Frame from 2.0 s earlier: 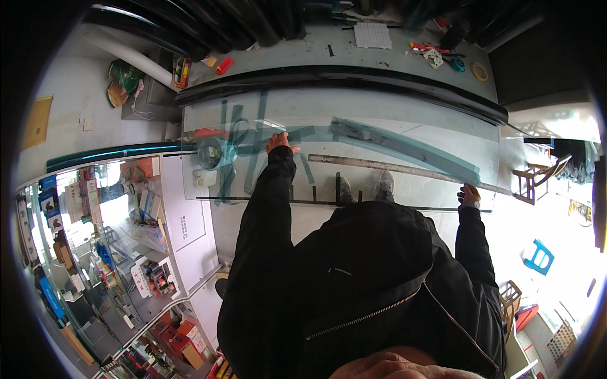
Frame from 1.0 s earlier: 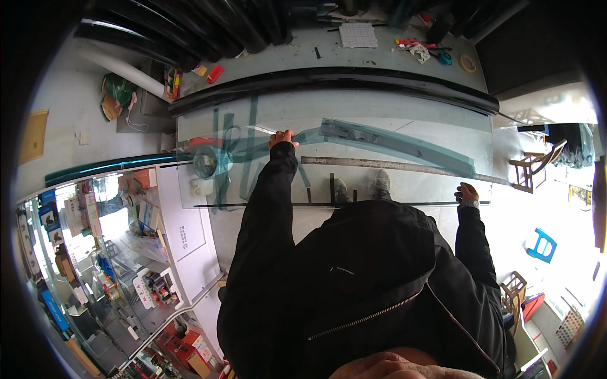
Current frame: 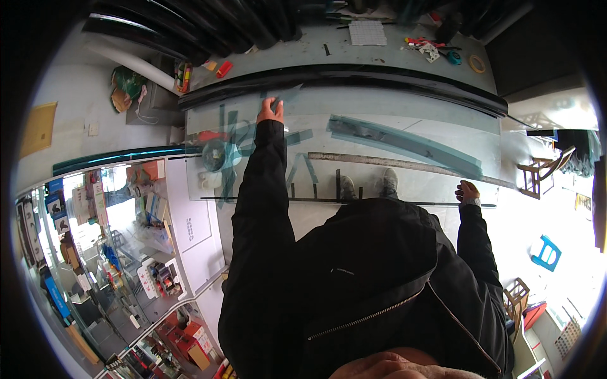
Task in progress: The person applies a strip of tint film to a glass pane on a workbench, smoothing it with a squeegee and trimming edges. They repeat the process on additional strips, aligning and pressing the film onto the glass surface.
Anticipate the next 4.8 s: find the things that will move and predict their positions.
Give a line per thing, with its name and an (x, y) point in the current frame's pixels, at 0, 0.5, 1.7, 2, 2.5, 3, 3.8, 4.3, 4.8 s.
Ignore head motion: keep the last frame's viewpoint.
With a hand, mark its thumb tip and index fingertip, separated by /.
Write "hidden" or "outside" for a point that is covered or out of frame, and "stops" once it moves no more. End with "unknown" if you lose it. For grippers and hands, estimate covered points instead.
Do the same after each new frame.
teal tint film strip: (272, 106) (352, 83) (440, 155) (457, 151) (439, 147) (414, 144) (412, 145) (406, 144) (406, 144)
left hand: (282, 103)/(272, 100) (365, 86)/(358, 76) (438, 150)/(440, 134) (438, 145)/(439, 126) (398, 137)/(419, 147) (339, 118)/(345, 115) (332, 125)/(331, 125) (318, 129)/(316, 129) (303, 148)/(284, 133)
right hand: (462, 182)/(461, 180) (439, 171)/(441, 163) (421, 151)/(422, 129) (442, 151)/(431, 130) (459, 142)/(437, 126) (480, 165)/(468, 157) (476, 168)/(473, 170) (475, 177)/(473, 181) (469, 189)/(468, 191)

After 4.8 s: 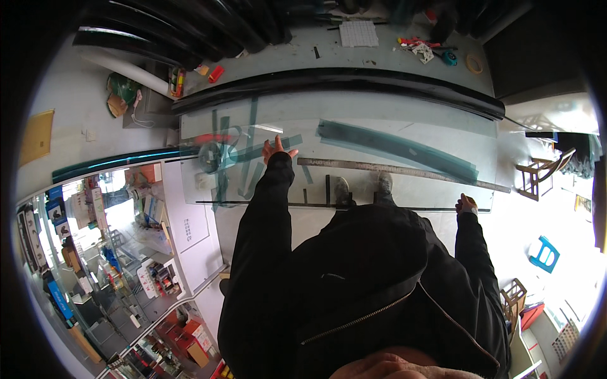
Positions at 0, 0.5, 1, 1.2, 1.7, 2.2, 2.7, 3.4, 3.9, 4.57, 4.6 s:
teal tint film strip: (258, 151) (265, 148) (277, 133) (323, 128) (387, 161) (395, 163) (405, 152) (402, 149) stops
left hand: (294, 152)/(276, 137) (295, 143)/(288, 139) (307, 114)/(299, 110) (347, 121)/(340, 114) (395, 164)/(392, 154) (395, 172)/(393, 158) (331, 152)/(329, 146) (321, 128)/(320, 122) (294, 139)/(289, 128) (290, 146)/(276, 144) (290, 145)/(276, 144)
right hand: (463, 193)/(462, 195) (456, 192)/(455, 193) (435, 182)/(434, 183) (407, 169)/(406, 169) (404, 160)/(401, 159) (409, 161)/(410, 163) (479, 165)/(477, 165) (475, 173)/(474, 174) (481, 185)/(485, 188) (470, 181)/(471, 180) (470, 181)/(470, 180)

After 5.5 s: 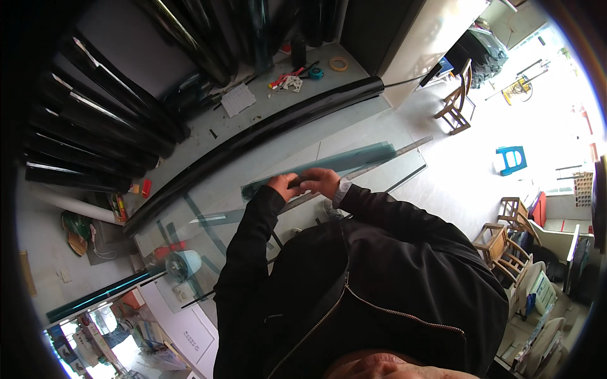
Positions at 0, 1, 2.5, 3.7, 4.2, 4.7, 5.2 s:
teal tint film strip: (292, 184) (318, 170) (319, 171) hidden hidden hidden hidden
long teal tint film strip: (206, 226) (206, 226) (214, 233) (309, 176) (315, 171) stops
left hand: (301, 189)/(299, 183) (249, 201)/(247, 196) (226, 236)/(220, 243) (284, 206)/(284, 209) (253, 191)/(254, 196) (246, 199)/(242, 205) (238, 208)/(233, 217)
right hand: (304, 185)/(301, 179) (396, 140)/(395, 143) (393, 152)/(394, 151) (357, 145)/(354, 146) (384, 141)/(382, 143) (387, 152)/(387, 155) (405, 156)/(404, 161)

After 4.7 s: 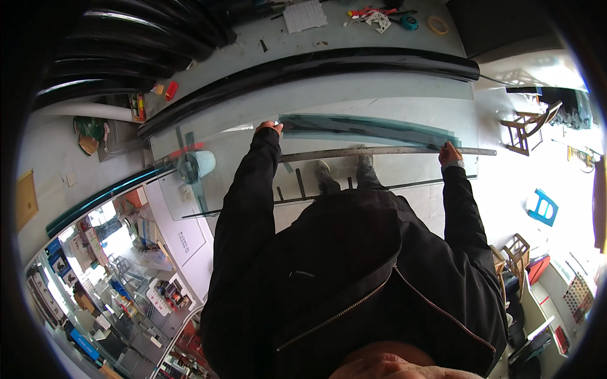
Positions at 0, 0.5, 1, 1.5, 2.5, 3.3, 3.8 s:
teal tint film strip: (194, 171) (194, 171) (194, 171) (198, 164) (215, 141) (378, 167) (379, 139)
narrow teal tint film strip: (183, 155) (183, 155) (183, 155) (205, 142) (228, 135) (230, 161) (230, 161)
left hand: (281, 125)/(275, 129) (269, 132)/(261, 139) (210, 176)/(193, 181) (214, 171)/(207, 175) (237, 138)/(228, 137) (348, 169)/(346, 159) (305, 139)/(299, 135)
right hand: (449, 142)/(447, 144) (462, 152)/(458, 155) (454, 153)/(453, 154) (421, 152)/(420, 152) (379, 171)/(379, 171) (424, 149)/(414, 146) (443, 139)/(442, 134)

